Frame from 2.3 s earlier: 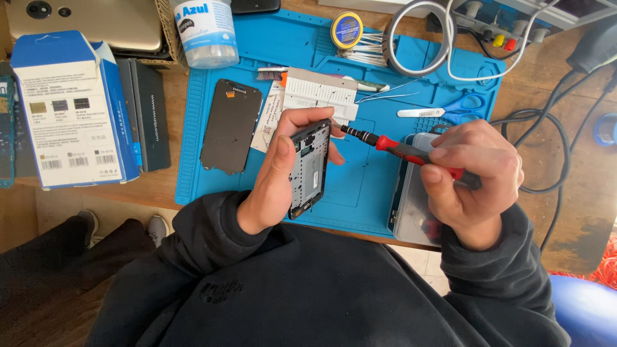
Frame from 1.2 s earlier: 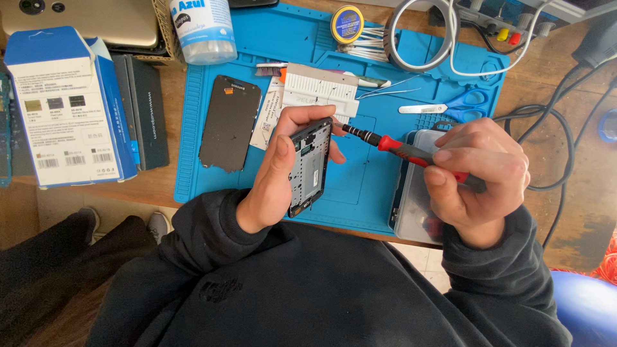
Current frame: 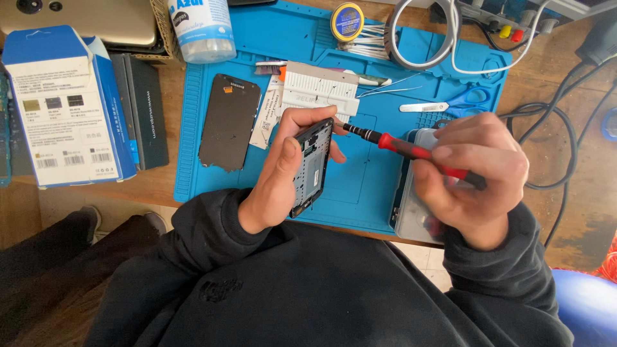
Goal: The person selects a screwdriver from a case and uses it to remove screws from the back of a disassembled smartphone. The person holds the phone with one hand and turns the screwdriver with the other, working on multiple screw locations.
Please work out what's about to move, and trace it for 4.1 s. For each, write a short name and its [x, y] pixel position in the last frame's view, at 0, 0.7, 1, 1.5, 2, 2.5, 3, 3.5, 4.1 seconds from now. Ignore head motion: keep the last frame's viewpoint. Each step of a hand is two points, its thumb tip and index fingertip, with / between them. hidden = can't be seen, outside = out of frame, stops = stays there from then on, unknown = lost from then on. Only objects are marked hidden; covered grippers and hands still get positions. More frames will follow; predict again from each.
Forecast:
red and black screwdriver: [409, 150] [407, 155] [410, 156] [410, 158] [410, 159] [410, 158] [407, 160] [414, 162] [422, 163]
left hand: [289, 147]/[330, 112] [282, 146]/[328, 111] [282, 145]/[329, 110] [283, 147]/[330, 111] [282, 147]/[331, 113] [281, 146]/[329, 112] [283, 145]/[330, 112] [286, 151]/[334, 116] [275, 129]/[338, 121]
right hand: [419, 162]/[446, 154] [421, 170]/[444, 161] [426, 170]/[448, 163] [424, 173]/[443, 166] [425, 173]/[442, 167] [423, 173]/[441, 167] [423, 177]/[436, 171] [430, 177]/[443, 176] [444, 188]/[462, 175]

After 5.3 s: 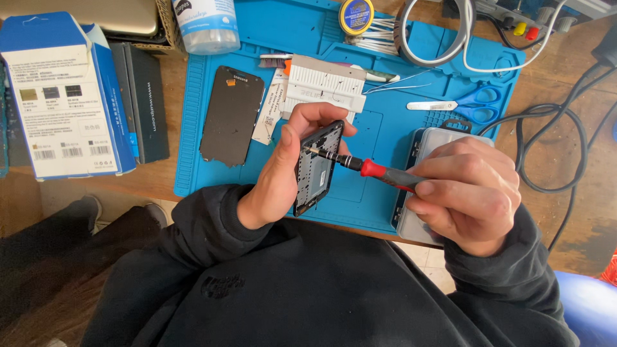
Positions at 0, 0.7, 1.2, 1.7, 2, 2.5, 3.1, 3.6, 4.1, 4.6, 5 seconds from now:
red and black screwdriver: [393, 177] [396, 182] [397, 181] [396, 181] [396, 182] [397, 181] [397, 182] [397, 183] [397, 181] [405, 177] [407, 178]
left hand: [284, 133]/[342, 116] [292, 138]/[343, 122] [289, 137]/[344, 124] [291, 138]/[344, 125] [291, 139]/[343, 124] [292, 138]/[344, 125] [291, 139]/[345, 126] [293, 145]/[343, 127] [300, 144]/[355, 119] stops
right hand: [414, 202]/[420, 190] [416, 208]/[430, 195] [417, 206]/[432, 194] [416, 205]/[429, 194] [414, 208]/[428, 194] [418, 203]/[431, 192] [420, 205]/[432, 194] [407, 202]/[429, 202] [416, 203]/[436, 201] [404, 210]/[444, 185] [407, 226]/[450, 171]

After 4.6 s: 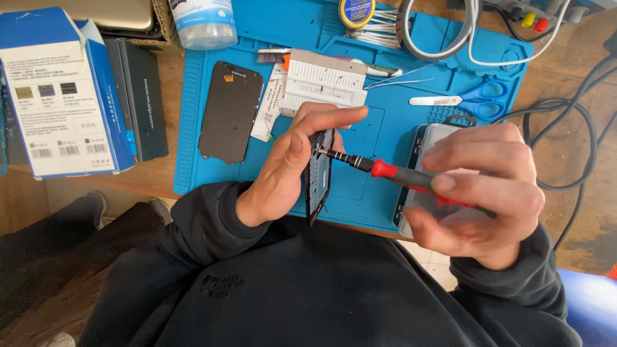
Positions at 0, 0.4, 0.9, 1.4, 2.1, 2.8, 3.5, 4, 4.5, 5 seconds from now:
red and black screwdriver: [405, 176] [408, 177] [405, 177] [405, 175] [399, 170] [392, 162] [392, 171] [393, 176] stops
left hand: [295, 140]/[356, 115] [298, 141]/[358, 114] [297, 140]/[357, 115] [294, 137]/[355, 115] [286, 133]/[351, 112] [281, 128]/[348, 108] stops
right hand: [404, 210]/[446, 185] [407, 226]/[452, 170] [422, 196]/[446, 182] [401, 209]/[455, 174] [409, 219]/[444, 157] [402, 192]/[440, 166] [399, 200]/[442, 171] [408, 196]/[435, 185] stops

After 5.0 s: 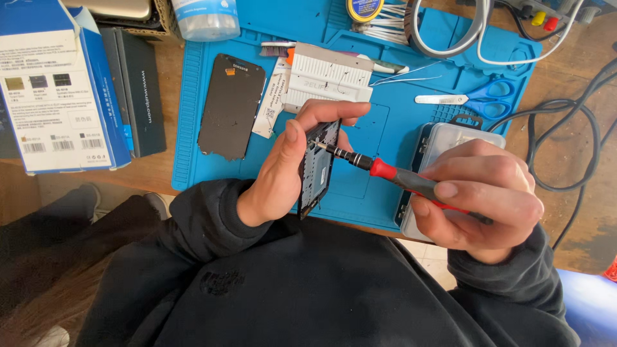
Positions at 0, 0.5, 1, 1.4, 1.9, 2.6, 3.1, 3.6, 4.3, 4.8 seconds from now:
red and black screwdriver: [403, 178] [432, 162] [428, 163] [428, 161] [424, 161] [420, 159] [406, 183] [390, 187] stops
left hand: [289, 130]/[359, 111] [281, 135]/[326, 81] [279, 136]/[329, 83] [280, 133]/[332, 86] [281, 133]/[333, 88] [277, 132]/[326, 86] [276, 131]/[330, 89] [281, 129]/[335, 88] stops
right hand: [418, 197]/[445, 190] [457, 176]/[474, 172] [452, 174]/[471, 171] [450, 172]/[469, 171] [444, 175]/[467, 171] [432, 174]/[457, 167] [432, 215]/[443, 194] [411, 219]/[421, 200] stops

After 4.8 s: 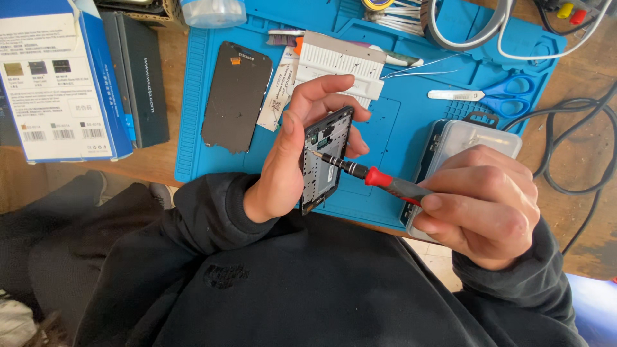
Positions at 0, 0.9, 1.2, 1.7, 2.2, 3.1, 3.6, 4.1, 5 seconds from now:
disassembled smartphone frame: [325, 160] [326, 165] [329, 164] [325, 160] [326, 160] [331, 163] [338, 165] [337, 165] [328, 169]
red and black screwdriver: [398, 187] [406, 193] [403, 200] [401, 189] [397, 189] [401, 193] [408, 193] [410, 190] [415, 182]
left hand: [289, 125]/[345, 82] [299, 138]/[371, 114] [302, 132]/[372, 106] [293, 121]/[366, 94] [296, 121]/[368, 96] [302, 127]/[372, 97] [315, 128]/[377, 95] [315, 126]/[377, 97] [307, 124]/[374, 89]
right hand: [419, 220]/[431, 201] [438, 237]/[435, 190] [419, 238]/[425, 221] [432, 223]/[434, 204] [433, 222]/[433, 205] [418, 234]/[428, 214] [420, 223]/[436, 219] [416, 220]/[436, 206] [422, 197]/[471, 174]

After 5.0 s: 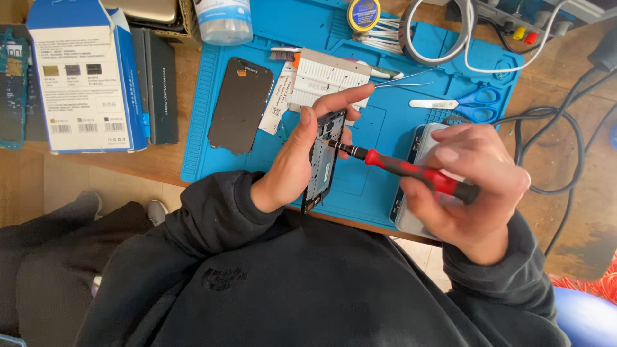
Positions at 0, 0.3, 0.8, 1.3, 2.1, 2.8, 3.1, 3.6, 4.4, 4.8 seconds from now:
red and black screwdriver: [399, 167] [394, 165] [392, 167] [387, 161] [432, 157] [420, 165] stops
left hand: [306, 115]/[362, 92] [305, 117]/[358, 91] [302, 119]/[353, 91] [296, 115]/[352, 90] [287, 109]/[355, 91] stops
right hand: [407, 182]/[444, 155] [403, 181]/[432, 155] [396, 175]/[431, 164] [397, 179]/[416, 162] [463, 185]/[477, 169] [447, 182]/[447, 182] [447, 183]/[449, 179] [449, 183]/[452, 175] [447, 182]/[447, 179] [447, 184]/[453, 175]

